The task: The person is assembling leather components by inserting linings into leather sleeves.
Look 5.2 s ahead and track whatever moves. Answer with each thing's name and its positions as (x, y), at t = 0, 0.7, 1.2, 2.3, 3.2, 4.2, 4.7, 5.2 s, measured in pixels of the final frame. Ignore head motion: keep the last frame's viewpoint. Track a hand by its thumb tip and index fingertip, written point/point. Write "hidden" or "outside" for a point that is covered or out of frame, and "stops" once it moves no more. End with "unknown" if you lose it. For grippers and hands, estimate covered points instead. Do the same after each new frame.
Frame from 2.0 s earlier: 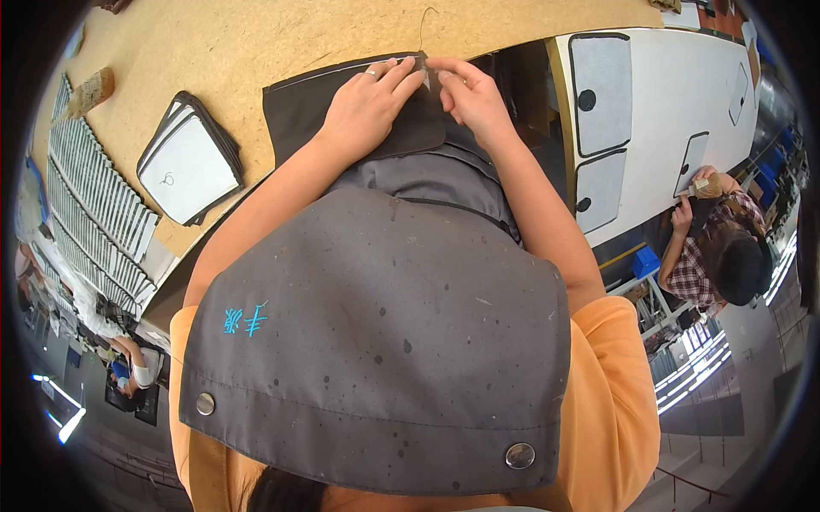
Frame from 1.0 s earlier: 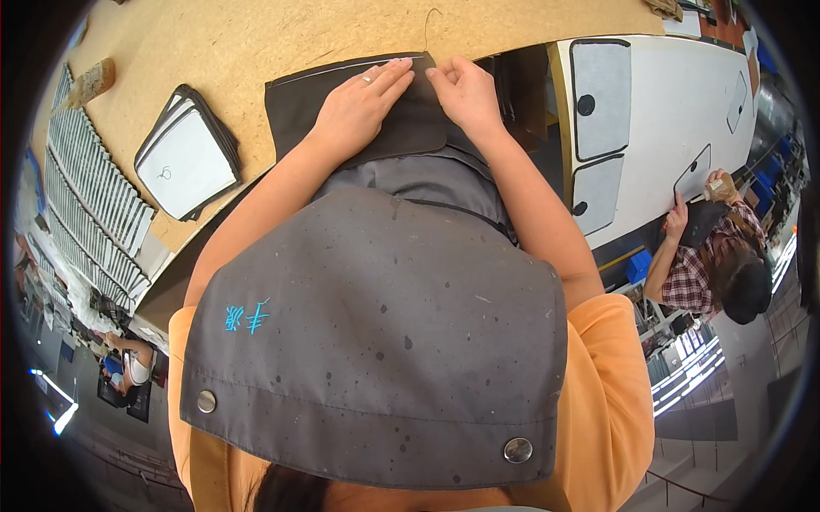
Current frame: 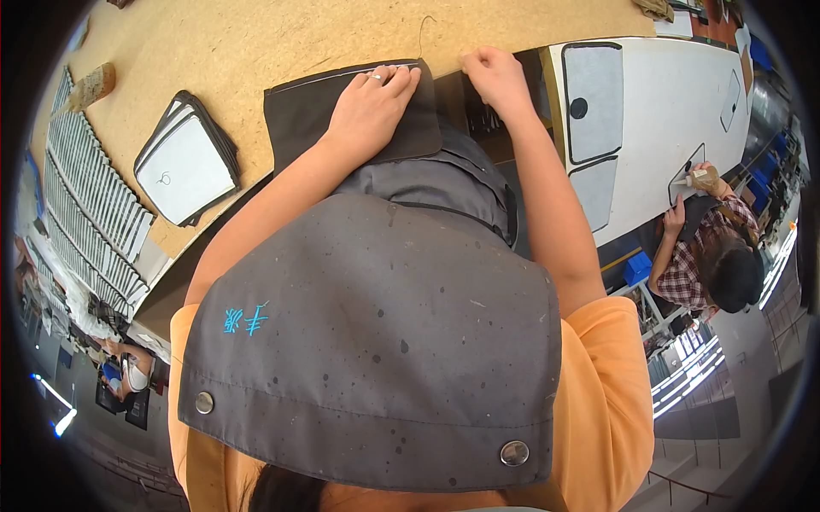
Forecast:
dark brown leather sleeve: (350, 113) (353, 119) (357, 114) (365, 107) (359, 107) (348, 79) outside (230, 23)
left hand: (388, 101)/(413, 69) (389, 108)/(406, 78) (297, 105)/(301, 82) (418, 49)/(425, 40) (409, 38)/(411, 30) (404, 93)/(405, 60) (315, 39)/(319, 22) (131, 60)/(122, 31)
right hand: (457, 58)/(466, 71) (434, 98)/(417, 68) (446, 79)/(449, 68) (426, 61)/(430, 63) (423, 54)/(425, 52) (429, 48)/(442, 41) outside outside

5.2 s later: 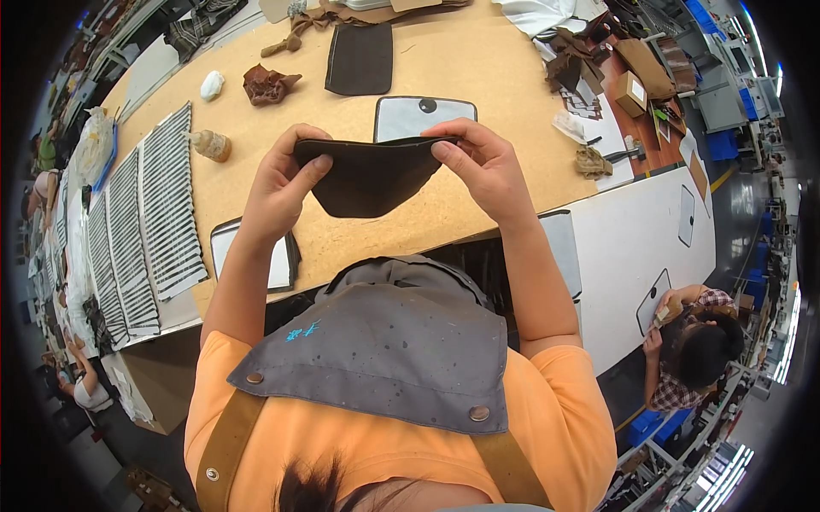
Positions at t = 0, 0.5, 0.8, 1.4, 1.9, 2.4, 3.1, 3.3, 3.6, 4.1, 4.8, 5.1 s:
dark brown leather sleeve: (372, 173) (372, 170) (372, 175) (391, 190) (396, 191) (406, 184) (411, 193) (408, 205) (404, 216) (396, 201) (394, 223) (378, 221)
left hand: (328, 160)/(328, 143) (329, 158)/(329, 143) (337, 164)/(337, 152) (364, 177)/(367, 163) (369, 180)/(374, 172) (377, 177)/(380, 166) (385, 177)/(390, 172) (387, 180)/(393, 175) (391, 180)/(396, 178) (399, 188)/(402, 178) (406, 190)/(406, 180) (401, 180)/(398, 171)
right hand: (434, 151)/(425, 137) (437, 156)/(432, 146) (434, 163)/(429, 151) (437, 166)/(440, 163) (442, 172)/(443, 168) (454, 171)/(452, 168) (454, 175)/(452, 167) (452, 179)/(453, 172) (443, 185)/(441, 178) (429, 192)/(429, 185) (420, 192)/(427, 184) (421, 187)/(427, 176)

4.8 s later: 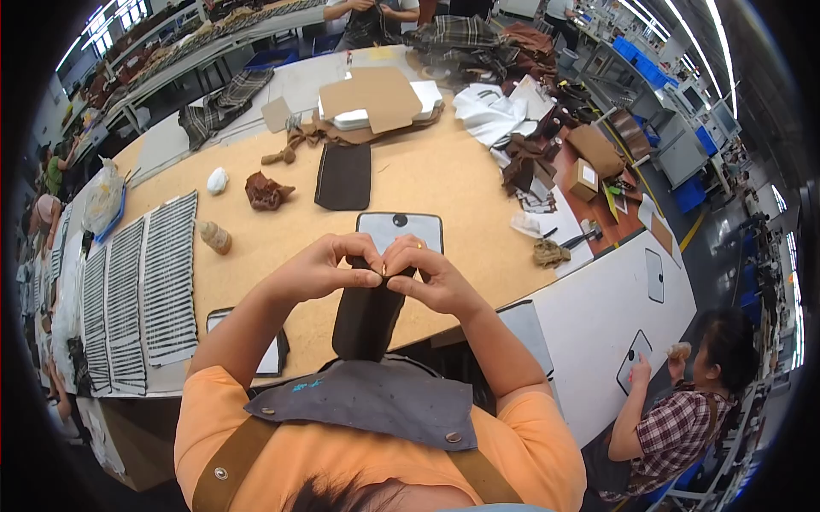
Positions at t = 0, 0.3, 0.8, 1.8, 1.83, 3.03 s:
dark brown leather sleeve: (368, 311) (356, 310) (354, 286) (362, 283) (363, 285) (367, 288)
left hand: (376, 284)/(376, 277) (372, 278)/(371, 271) (384, 223)/(386, 230) (332, 274)/(345, 249) (332, 277)/(346, 252) (346, 270)/(349, 265)
right hand: (388, 288)/(393, 281) (390, 285)/(394, 275) (416, 248)/(412, 254) (403, 267)/(407, 235) (393, 267)/(394, 233) (400, 266)/(400, 263)

